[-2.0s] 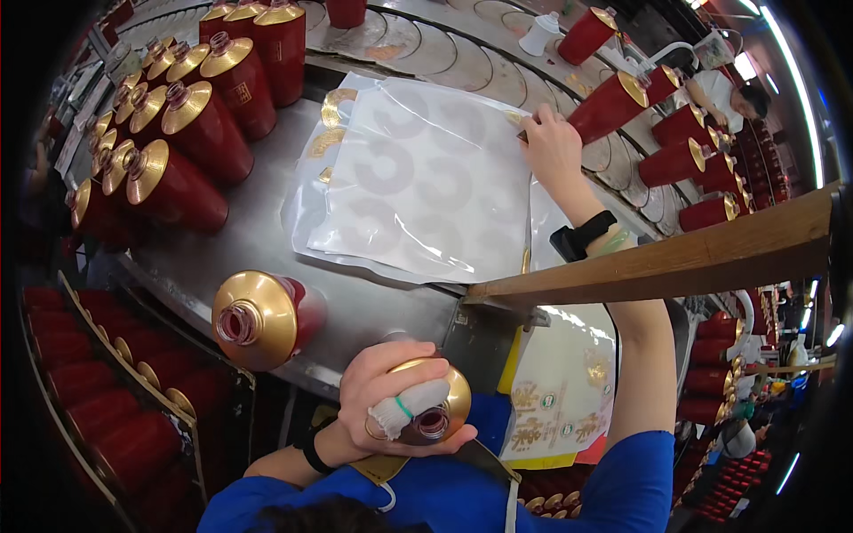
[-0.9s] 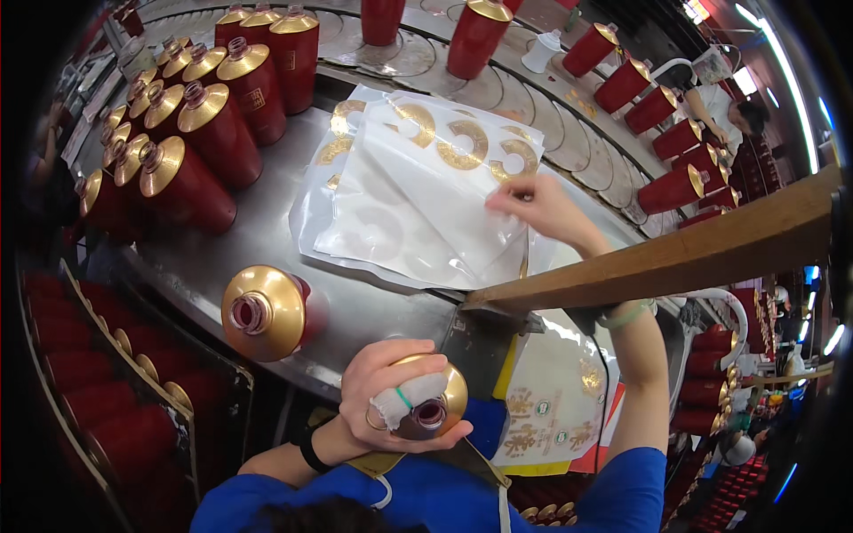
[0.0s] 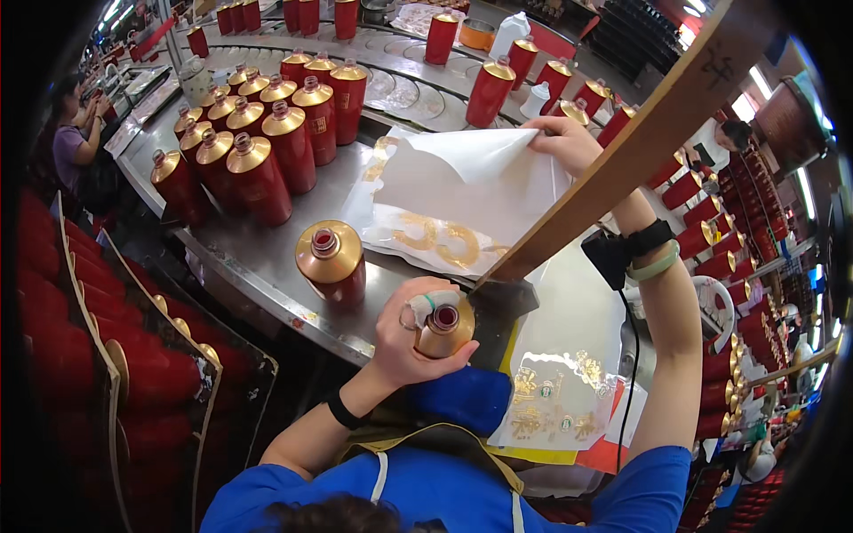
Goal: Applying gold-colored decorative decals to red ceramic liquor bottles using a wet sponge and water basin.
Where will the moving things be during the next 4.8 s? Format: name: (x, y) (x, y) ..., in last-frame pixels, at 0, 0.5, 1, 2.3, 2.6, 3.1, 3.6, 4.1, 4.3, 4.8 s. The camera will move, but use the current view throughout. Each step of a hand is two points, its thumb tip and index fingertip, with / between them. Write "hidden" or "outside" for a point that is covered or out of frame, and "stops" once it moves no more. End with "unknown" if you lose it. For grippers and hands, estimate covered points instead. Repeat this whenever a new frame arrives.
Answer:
red ceramic bottle with gold shoulder: (443, 329) (432, 319) (422, 316) (440, 331) (440, 330) (439, 332) (439, 332) (439, 332) (430, 322) (466, 289)
white translucent cover sheet: (473, 184) (584, 200) (676, 495) hidden hidden hidden hidden hidden hidden hidden
gold C-shaped decal: hidden hidden hidden (508, 207) (511, 212) (577, 311) (543, 350) (584, 354) (592, 364) (596, 376)
dark green scraper card: hidden hidden hidden hidden hidden hidden hidden (569, 407) (574, 415) (576, 425)
left hand: (472, 342)/(452, 295) (458, 331)/(444, 289) (432, 291)/(425, 264) (468, 344)/(446, 300) (471, 347)/(448, 296) (557, 374)/(546, 321) (532, 351)/(539, 336) (490, 397)/(483, 342) (448, 363)/(431, 275) (442, 212)/(483, 233)
right hand: (531, 142)/(520, 138) (635, 181)/(625, 171) (665, 531)/(676, 524) (493, 235)/(494, 227) (522, 220)/(525, 223) (574, 337)/(576, 320) (542, 386)/(527, 374) (594, 359)/(591, 352) (602, 369)/(601, 364) (598, 385)/(607, 365)

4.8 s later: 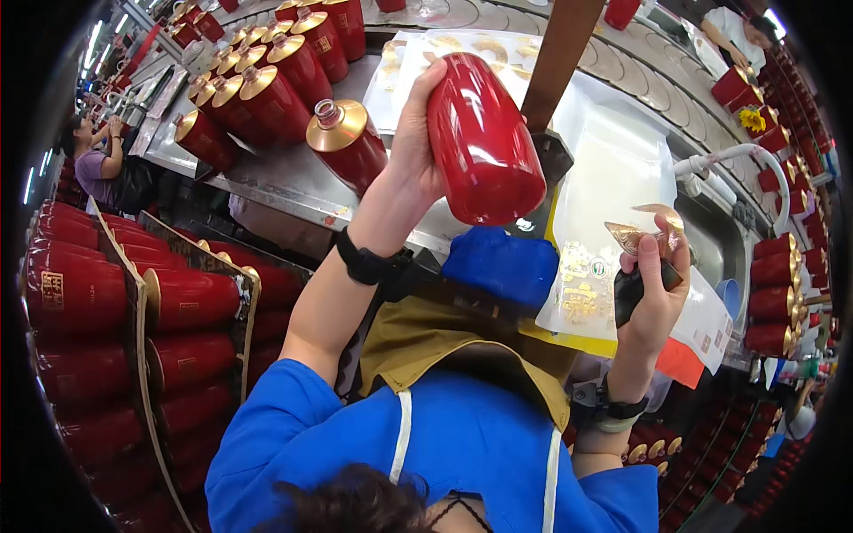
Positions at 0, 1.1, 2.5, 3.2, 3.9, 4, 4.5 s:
red ceramic bottle with gold shoulder: (482, 140) (452, 177) stops
gold C-shaped decal: (645, 231) (603, 187) (470, 167) stops
dark green scraper card: (630, 293) (604, 245) (521, 210) (528, 199) stops
left hand: (436, 64)/(490, 84) (471, 211)/(415, 144) (421, 193)/(380, 143) (435, 191)/(412, 163) (434, 183)/(406, 158) (435, 185)/(403, 150) (433, 184)/(392, 138)
right hand: (648, 240)/(656, 218) (604, 187)/(612, 158) (463, 197)/(475, 155) (485, 184)/(495, 160) (488, 176)/(497, 146) stops

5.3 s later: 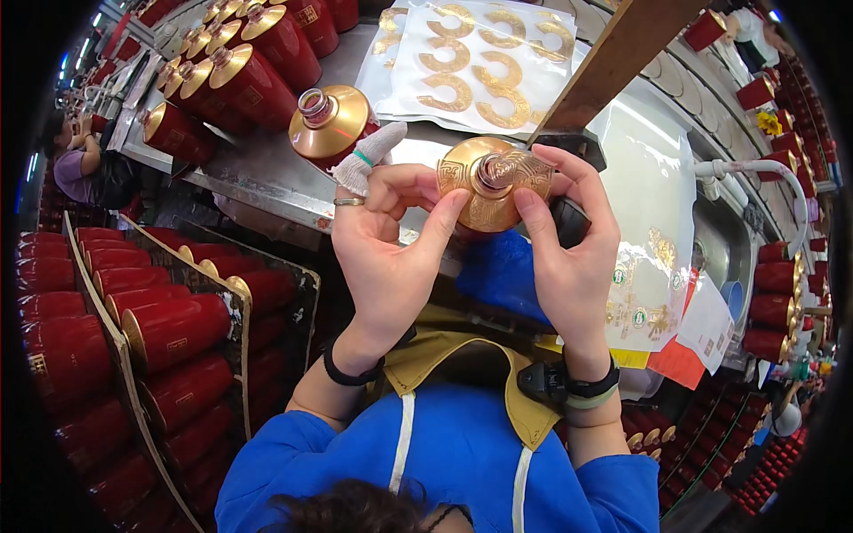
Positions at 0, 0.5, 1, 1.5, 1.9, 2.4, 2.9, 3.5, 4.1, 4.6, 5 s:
red ceramic bottle with gold shoulder: (486, 192) (485, 191) (485, 192) (487, 193) (485, 191) (485, 194) (491, 187) (490, 186) (487, 184) (491, 185) (495, 174)
gold C-shaped decal: (501, 183) (498, 182) (499, 182) (499, 180) (501, 178) (503, 183) (507, 174) (512, 169) (515, 171) (517, 159) (515, 163)
dark green scraper card: (568, 221) (567, 219) (567, 220) (564, 221) (555, 215) (558, 213) (574, 217) (578, 208) (570, 218) (580, 202) (581, 207)
left hand: (458, 199)/(402, 135) (458, 201)/(400, 131) (459, 200)/(403, 135) (461, 202)/(403, 133) (458, 169)/(443, 125) (509, 231)/(459, 161) (507, 226)/(458, 158) (521, 217)/(458, 161) (504, 200)/(466, 137) (526, 212)/(456, 145) (538, 209)/(474, 143)
right hand: (525, 194)/(537, 154) (520, 194)/(529, 157) (519, 194)/(531, 159) (509, 200)/(529, 157) (489, 213)/(517, 154) (488, 216)/(515, 158) (530, 195)/(536, 161) (541, 176)/(538, 177) (525, 190)/(539, 186) (533, 172)/(543, 153) (534, 180)/(547, 155)

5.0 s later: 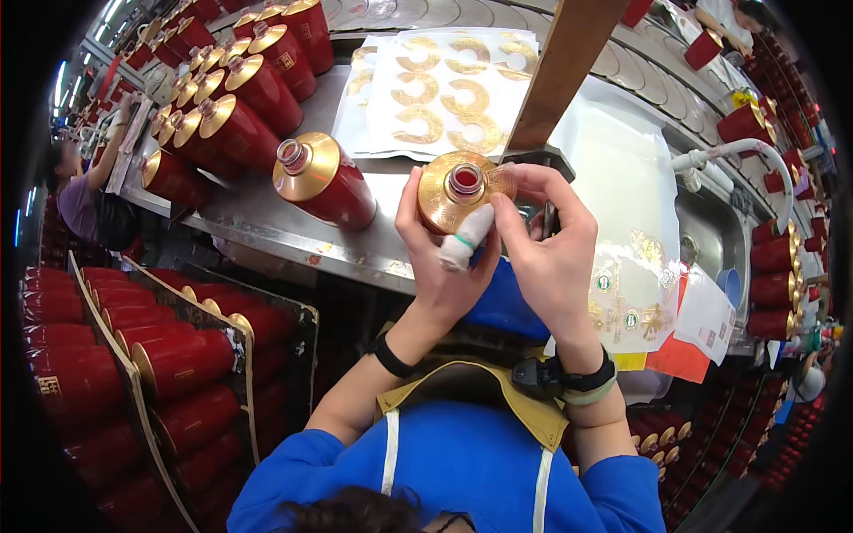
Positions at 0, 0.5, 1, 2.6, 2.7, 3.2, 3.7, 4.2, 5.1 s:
gold C-shaped decal: (477, 187) (465, 217) (471, 217) (458, 216) (461, 217) (459, 209) (472, 217) (468, 220) (461, 210)
dark green scraper card: (544, 220) (533, 233) (513, 231) (585, 217) (583, 192) (481, 226) (527, 212) (526, 216) (517, 218)
left hand: (508, 227)/(436, 174) (480, 249)/(446, 169) (485, 246)/(450, 162) (491, 221)/(452, 158) (495, 229)/(447, 158) (489, 247)/(447, 164) (432, 186)/(465, 158) (440, 196)/(457, 167) (503, 231)/(444, 175)
right hand: (495, 201)/(506, 175) (495, 219)/(515, 169) (449, 228)/(493, 163) (611, 186)/(559, 166) (593, 180)/(574, 155) (509, 289)/(486, 273) (469, 227)/(478, 170) (472, 232)/(484, 171) (513, 221)/(484, 171)

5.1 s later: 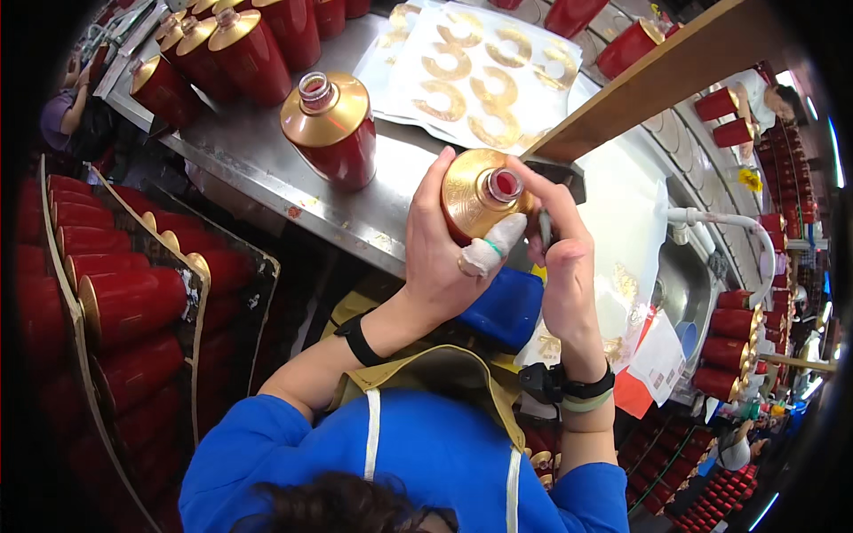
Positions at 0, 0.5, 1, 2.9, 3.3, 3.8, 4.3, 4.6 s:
dark green scraper card: (545, 232) hidden hidden hidden hidden (494, 257) (500, 288) (582, 209)
left hand: (510, 234)/(475, 163) (503, 238)/(459, 171) (500, 237)/(462, 164) (503, 247)/(465, 163) (510, 226)/(461, 159) (517, 239)/(482, 156) (509, 258)/(479, 150) (507, 236)/(475, 158)
right hand: (551, 238)/(518, 172) (517, 295)/(484, 277) (517, 287)/(485, 281) (516, 275)/(485, 280) (523, 264)/(514, 247) (540, 270)/(521, 257) (537, 276)/(520, 272) (591, 226)/(594, 205)

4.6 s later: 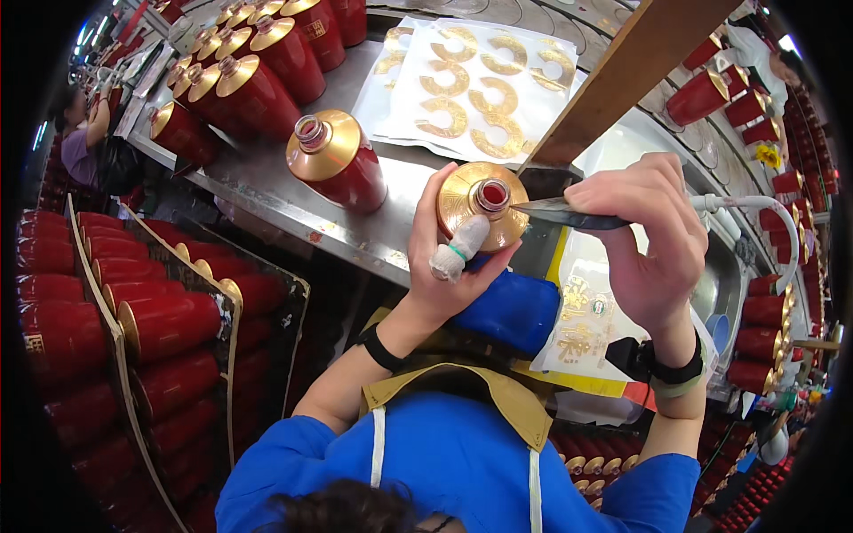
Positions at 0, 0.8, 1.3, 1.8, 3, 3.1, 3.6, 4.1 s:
red ceramic bottle with gold shoulder: (481, 212) (483, 211) (482, 216) (478, 220) (482, 214) (482, 212) (481, 183) (532, 286)
gold C-shaped decal: (485, 220) (480, 213) (483, 222) (479, 224) (485, 222) (482, 217) (486, 168) hidden
dark green scraper card: (566, 213) (497, 239) (489, 281) (498, 301) (548, 177) (526, 173) (574, 225) hidden
left hand: (511, 245)/(467, 174) (513, 266)/(479, 173) (507, 241)/(461, 173) (503, 256)/(466, 168) (502, 249)/(474, 190) (506, 247)/(463, 185) (510, 217)/(467, 149) (537, 241)/(533, 209)
right hand: (580, 229)/(575, 208) (545, 258)/(528, 252) (533, 276)/(517, 274) (529, 292)/(509, 291) (552, 158)/(552, 137) (536, 162)/(540, 144) (582, 207)/(589, 187) (566, 277)/(576, 246)

